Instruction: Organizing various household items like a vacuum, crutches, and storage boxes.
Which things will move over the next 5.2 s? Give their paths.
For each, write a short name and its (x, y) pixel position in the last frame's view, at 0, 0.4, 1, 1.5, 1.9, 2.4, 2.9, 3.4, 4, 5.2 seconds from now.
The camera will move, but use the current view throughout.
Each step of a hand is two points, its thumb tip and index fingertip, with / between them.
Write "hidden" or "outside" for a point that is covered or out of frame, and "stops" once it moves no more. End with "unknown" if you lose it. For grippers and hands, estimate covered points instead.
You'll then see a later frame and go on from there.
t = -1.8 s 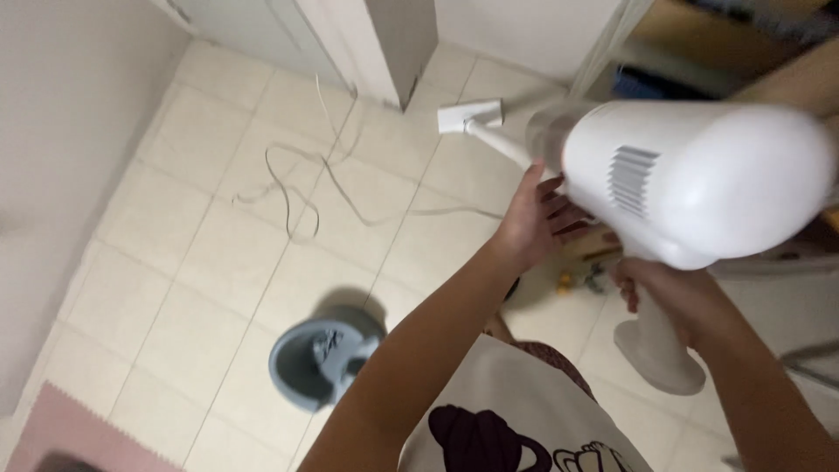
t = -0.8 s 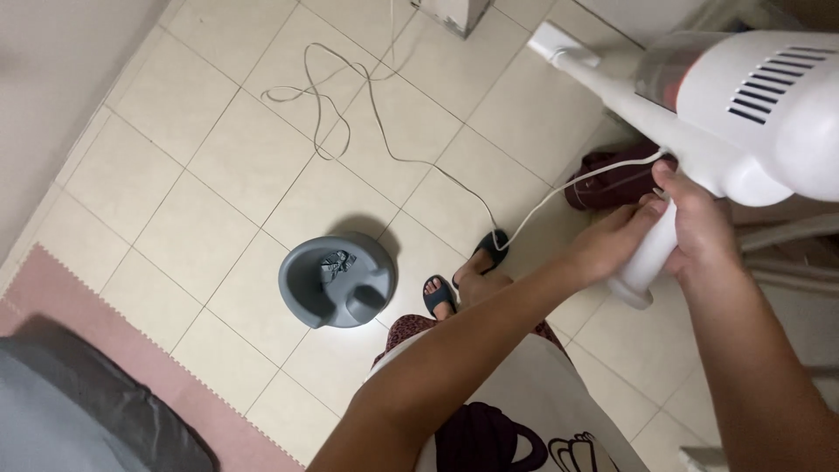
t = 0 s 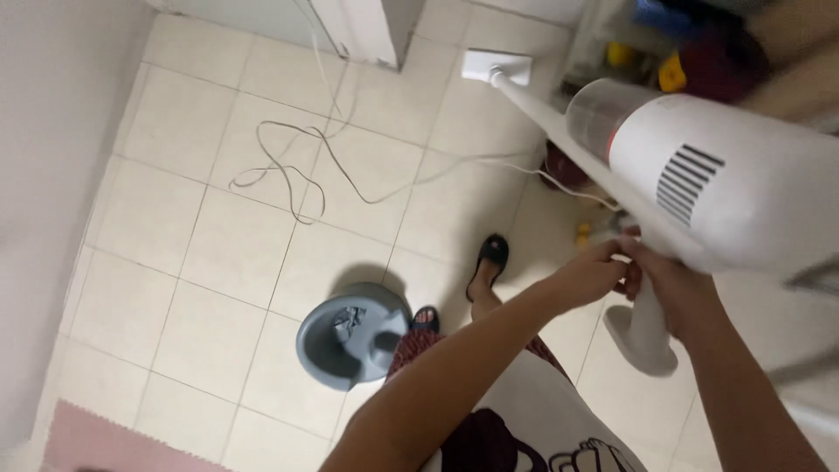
white corded stick vacuum: (662, 170) (701, 334) (653, 271) (672, 129) (703, 65) (679, 68) (674, 16) (661, 81) (640, 174) (464, 71)
left hand: (630, 265)/(641, 250) (611, 331)/(598, 309) (574, 315)/(581, 309) (568, 236)/(560, 252) (588, 192)/(588, 212) (581, 178)/(584, 199) (578, 119)/(585, 126) (563, 187)/(557, 183) (478, 137)/(488, 126) (330, 197)/(341, 220)
right hand: (633, 240)/(637, 238) (684, 390)/(682, 378) (591, 333)/(592, 322) (620, 209)/(621, 214) (659, 153)/(653, 161) (609, 139)/(604, 161) (600, 78)/(602, 82) (616, 161)/(618, 175) (681, 268)/(686, 256) (521, 130)/(524, 119)

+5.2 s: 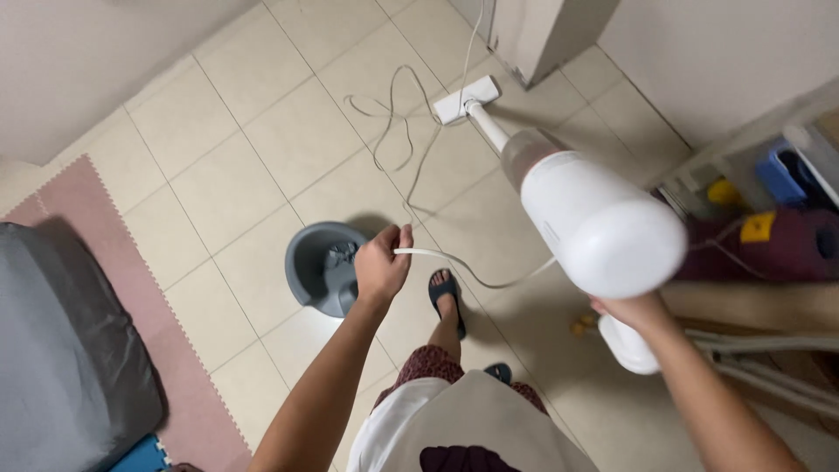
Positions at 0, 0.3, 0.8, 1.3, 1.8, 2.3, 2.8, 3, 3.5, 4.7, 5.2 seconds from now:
white corded stick vacuum: (570, 203) (524, 153) (597, 170) (552, 99) (501, 39) outside (539, 64) (568, 111) (549, 42) outside (587, 51)
left hand: (409, 227)/(402, 248) (433, 193)/(423, 205) (445, 147)/(438, 158) (453, 128)/(442, 135) (450, 118)/(442, 121) (446, 104)/(442, 119) (451, 112)/(444, 126) (453, 113)/(446, 126) (461, 105)/(454, 117) (416, 108)/(411, 120) (458, 108)/(449, 118)
right hand: (586, 277)/(593, 270) (535, 217)/(547, 197) (591, 247)/(594, 235) (576, 166)/(588, 136) (511, 95)/(519, 74) (494, 50)/(501, 43) (553, 122)/(554, 104) (579, 168)/(581, 165) (560, 113)/(561, 102) (497, 50)/(496, 42) (596, 126)/(599, 117)

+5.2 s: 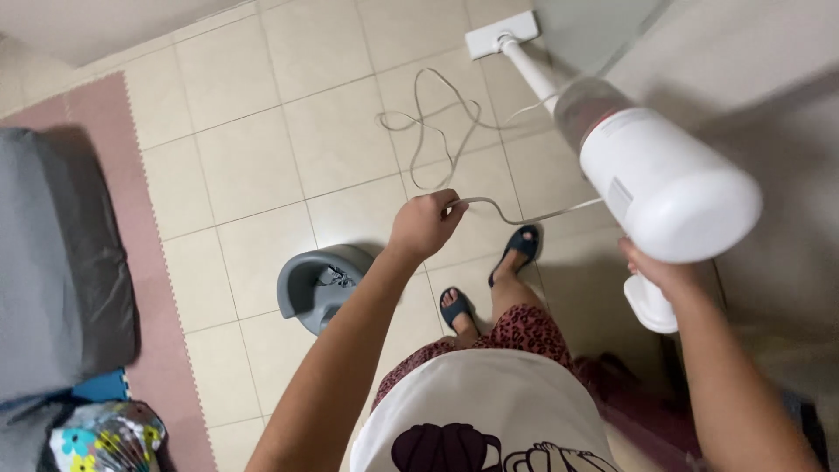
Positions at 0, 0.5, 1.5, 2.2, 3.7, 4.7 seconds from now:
white corded stick vacuum: (636, 160) (679, 341) outside (611, 396) (649, 355) (516, 401)
left hand: (465, 207)/(453, 211) (527, 258)/(515, 255) (479, 376)/(474, 367) (459, 348)/(453, 342) (446, 335)/(440, 331) (439, 332)/(438, 327)
right hand: (622, 247)/(629, 235) (708, 403)/(682, 383) outside (535, 426)/(547, 409) (561, 360)/(572, 350) (441, 401)/(451, 400)

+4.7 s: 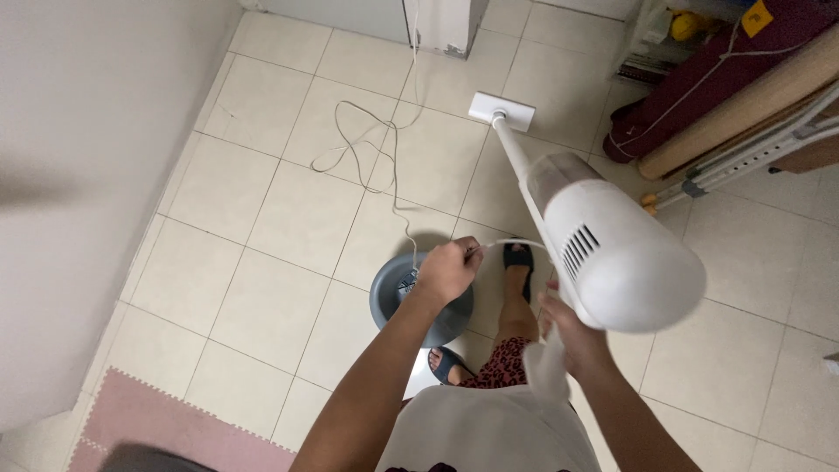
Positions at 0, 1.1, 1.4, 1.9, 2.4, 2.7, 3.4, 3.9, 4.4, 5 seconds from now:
white corded stick vacuum: (590, 229) (617, 156) (636, 192) (610, 324) (576, 221) (579, 188) (587, 166) (571, 280) (583, 328) (633, 245)
left hand: (480, 252)/(476, 252) (476, 257)/(472, 260) (475, 259)/(471, 259) (474, 261)/(473, 260) (478, 249)/(477, 247) (460, 254)/(458, 252) (462, 256)/(460, 256) (464, 262)/(463, 259) (462, 269)/(464, 267) (473, 234)/(482, 216)
right hand: (541, 295)/(548, 290) (567, 212)/(576, 214) (584, 253)/(591, 255) (556, 378)/(565, 373) (529, 274)/(535, 277) (530, 239)/(535, 242) (531, 222)/(535, 220) (524, 331)/(529, 318) (525, 368)/(535, 360) (637, 331)/(662, 323)

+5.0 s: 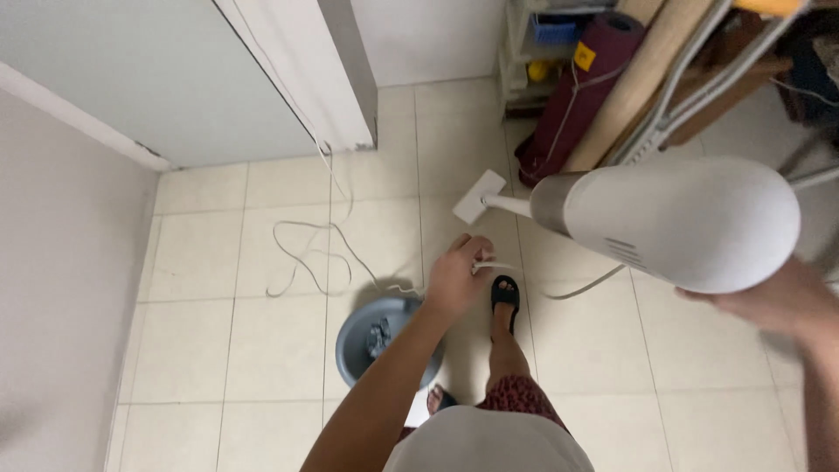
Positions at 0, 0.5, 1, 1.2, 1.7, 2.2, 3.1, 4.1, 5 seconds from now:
white corded stick vacuum: (629, 216) (530, 61) (388, 12) (328, 27) (257, 45) (253, 37) outside (261, 8) outside
left hand: (488, 269)/(489, 250) (539, 132)/(475, 83) (442, 49)/(377, 57) (388, 45)/(331, 62) (315, 39)/(263, 74) (317, 27)/(263, 60) (342, 55)/(263, 64) (335, 52)/(264, 56) (336, 160)/(310, 159)
right hand: (677, 289)/(694, 273) (614, 89)/(623, 59) outside outside outside outside outside outside outside

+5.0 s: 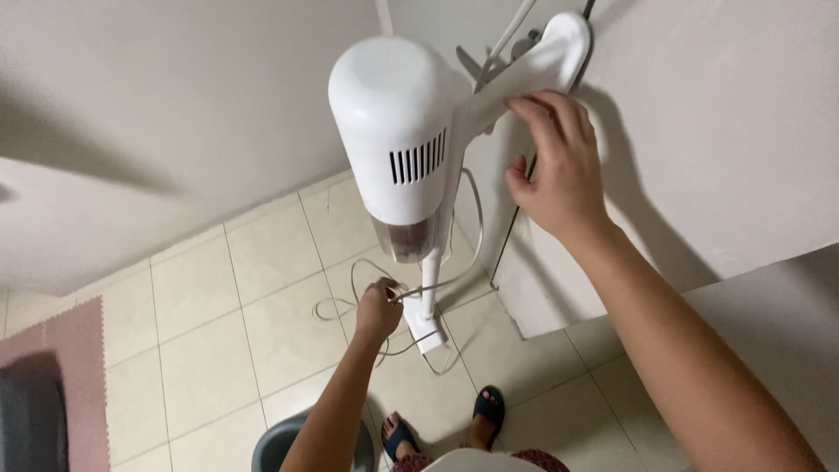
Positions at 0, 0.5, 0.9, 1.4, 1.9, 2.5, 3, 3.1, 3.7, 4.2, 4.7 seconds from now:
white corded stick vacuum: (409, 164) (420, 138) (420, 138) (430, 143) (418, 143) (432, 152) (440, 155) (440, 159) (435, 149) (445, 162) (430, 168)
left hand: (402, 304)/(390, 280) (415, 292)/(357, 245) (438, 254)/(358, 203) (446, 229)/(379, 175) (440, 216)/(379, 174) (442, 230)/(378, 174) (447, 234)/(395, 177) (448, 234)/(396, 180) (441, 225)/(395, 173) (445, 239)/(396, 172) (449, 238)/(401, 186)
right hand: (522, 162)/(515, 105) (500, 206)/(524, 131) (504, 173)/(540, 104) (544, 62)/(536, 52) (506, 57)/(522, 39) (516, 73)/(534, 55) (519, 67)/(539, 60) (520, 65)/(538, 68) (524, 51)/(546, 55) (536, 57)/(547, 57) (503, 52)/(513, 54)

